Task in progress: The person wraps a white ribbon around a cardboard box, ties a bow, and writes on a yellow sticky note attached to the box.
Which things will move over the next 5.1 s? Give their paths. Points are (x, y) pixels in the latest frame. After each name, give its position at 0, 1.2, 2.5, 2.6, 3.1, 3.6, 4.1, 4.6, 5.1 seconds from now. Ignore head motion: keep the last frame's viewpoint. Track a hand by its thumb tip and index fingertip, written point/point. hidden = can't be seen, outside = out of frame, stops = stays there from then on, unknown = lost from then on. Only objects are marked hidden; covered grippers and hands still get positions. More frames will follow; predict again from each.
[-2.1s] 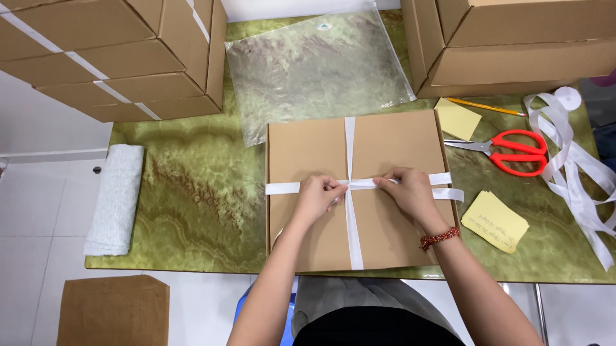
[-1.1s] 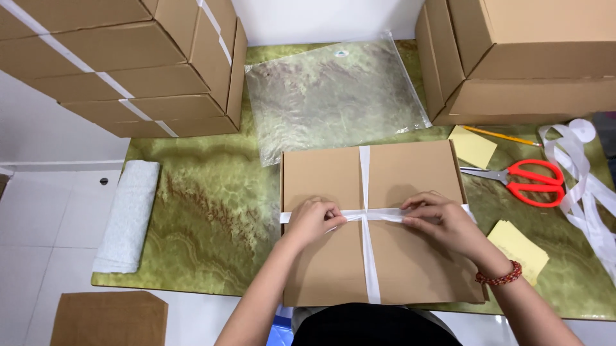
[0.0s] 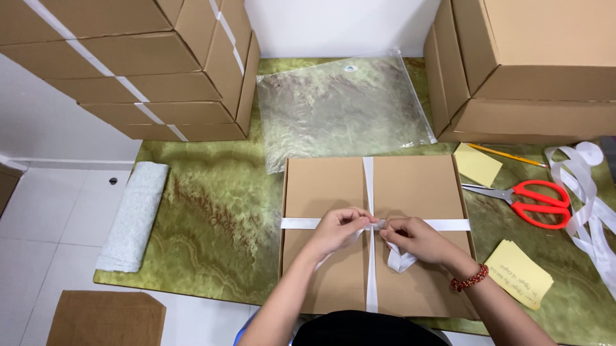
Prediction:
left hand: (370, 224)/(361, 235) (374, 221)/(377, 220) (373, 227)/(372, 211) (375, 226)/(373, 212) (373, 231)/(376, 215) (371, 230)/(375, 214) (370, 224)/(367, 212) (378, 234)/(377, 215) (374, 218)/(380, 213)
right hand: (384, 237)/(391, 246) (383, 231)/(378, 232) (378, 231)/(378, 221) (378, 230)/(378, 221) (378, 226)/(378, 218) (381, 225)/(380, 213) (376, 231)/(378, 213) (376, 226)/(380, 211) (377, 233)/(380, 214)

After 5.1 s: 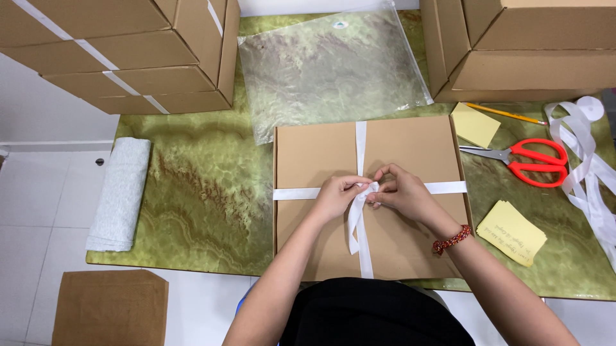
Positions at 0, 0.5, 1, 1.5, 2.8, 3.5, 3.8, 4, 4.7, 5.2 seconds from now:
left hand: (367, 186)/(374, 180) (375, 198)/(379, 197) (372, 198)/(377, 193) (368, 196)/(376, 189) (370, 200)/(377, 194) (365, 199)/(374, 195) (359, 190)/(357, 196) (353, 189)/(351, 196) (339, 191)/(339, 195) (334, 187)/(335, 193)
right hand: (371, 201)/(374, 181) (379, 193)/(373, 178) (380, 195)/(377, 177) (380, 190)/(375, 181) (376, 200)/(373, 194) (378, 194)/(377, 191) (379, 196)/(380, 194) (378, 195)/(380, 192) (389, 189)/(390, 188) (397, 190)/(399, 191)

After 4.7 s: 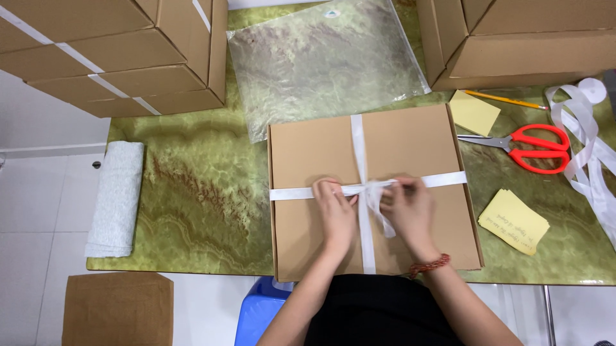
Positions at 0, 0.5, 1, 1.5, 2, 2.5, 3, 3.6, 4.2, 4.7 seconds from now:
left hand: (338, 188)/(338, 191) (332, 184)/(334, 189) (367, 190)/(369, 180) (367, 184)/(368, 173) (368, 183)/(364, 174) (368, 181)/(366, 176) (367, 191)/(365, 184) (354, 167)/(354, 164) (384, 172)/(387, 157) (384, 175)/(389, 159)
right hand: (388, 183)/(390, 182) (397, 184)/(399, 185) (388, 192)/(391, 190) (386, 191)/(383, 174) (371, 199)/(373, 202) (375, 208)/(377, 212) (376, 206)/(377, 204) (405, 181)/(404, 186) (387, 186)/(386, 184) (387, 185)/(392, 172)

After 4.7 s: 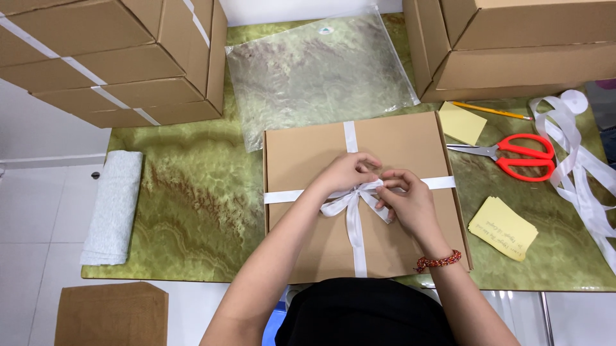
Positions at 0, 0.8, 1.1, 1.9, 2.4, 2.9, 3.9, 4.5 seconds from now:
yellow pencil: (491, 111) (491, 111) (491, 111) (491, 111) (491, 111) (491, 111) (483, 126) (484, 130)
left hand: (375, 181)/(380, 167) (379, 189)/(383, 170) (370, 174)/(371, 160) (326, 188)/(330, 177) (354, 197)/(350, 192) (357, 191)/(355, 192) (354, 141)/(353, 133) (354, 143)/(353, 137)
right hand: (377, 190)/(382, 178) (384, 186)/(384, 178) (384, 185)/(385, 178) (388, 197)/(387, 188) (379, 208)/(378, 205) (429, 164)/(427, 174) (485, 127)/(480, 117) (450, 144)/(454, 120)

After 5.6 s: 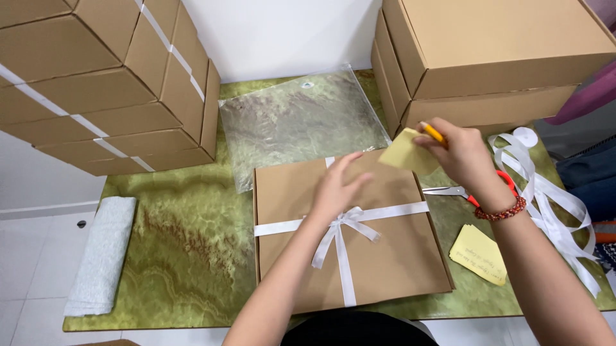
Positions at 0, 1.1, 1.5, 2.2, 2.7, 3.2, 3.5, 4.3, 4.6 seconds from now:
yellow pencil: (438, 136) (437, 174) (451, 192) (412, 168) (405, 172) (407, 170) (412, 172) stops
yellow sticky note pad: (409, 153) (402, 204) (395, 198) (382, 197) stops
left hand: (370, 174)/(362, 152) (381, 193)/(376, 186) (372, 188)/(370, 185) (362, 190)/(360, 186) stops
right hand: (416, 142)/(419, 131) (414, 182)/(413, 172) (448, 168)/(444, 150) (369, 176)/(373, 177) (371, 179)/(375, 188) (375, 180)/(378, 188) (381, 182)/(383, 187) stops

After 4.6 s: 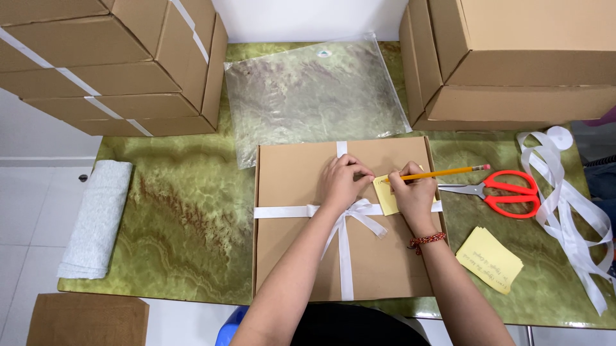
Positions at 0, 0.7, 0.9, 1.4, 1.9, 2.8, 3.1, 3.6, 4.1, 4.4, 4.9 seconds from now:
yellow pencil: (435, 173) (439, 173) (439, 174) (441, 175) (443, 176) (449, 180) (446, 177) (448, 176) (450, 181) stops
right hand: (397, 174)/(398, 182) (399, 176)/(402, 184) (401, 175)/(403, 183) (402, 170)/(403, 180) (405, 169)/(406, 178) (409, 172)/(410, 182) (408, 173)/(410, 184) (410, 171)/(412, 182) stops

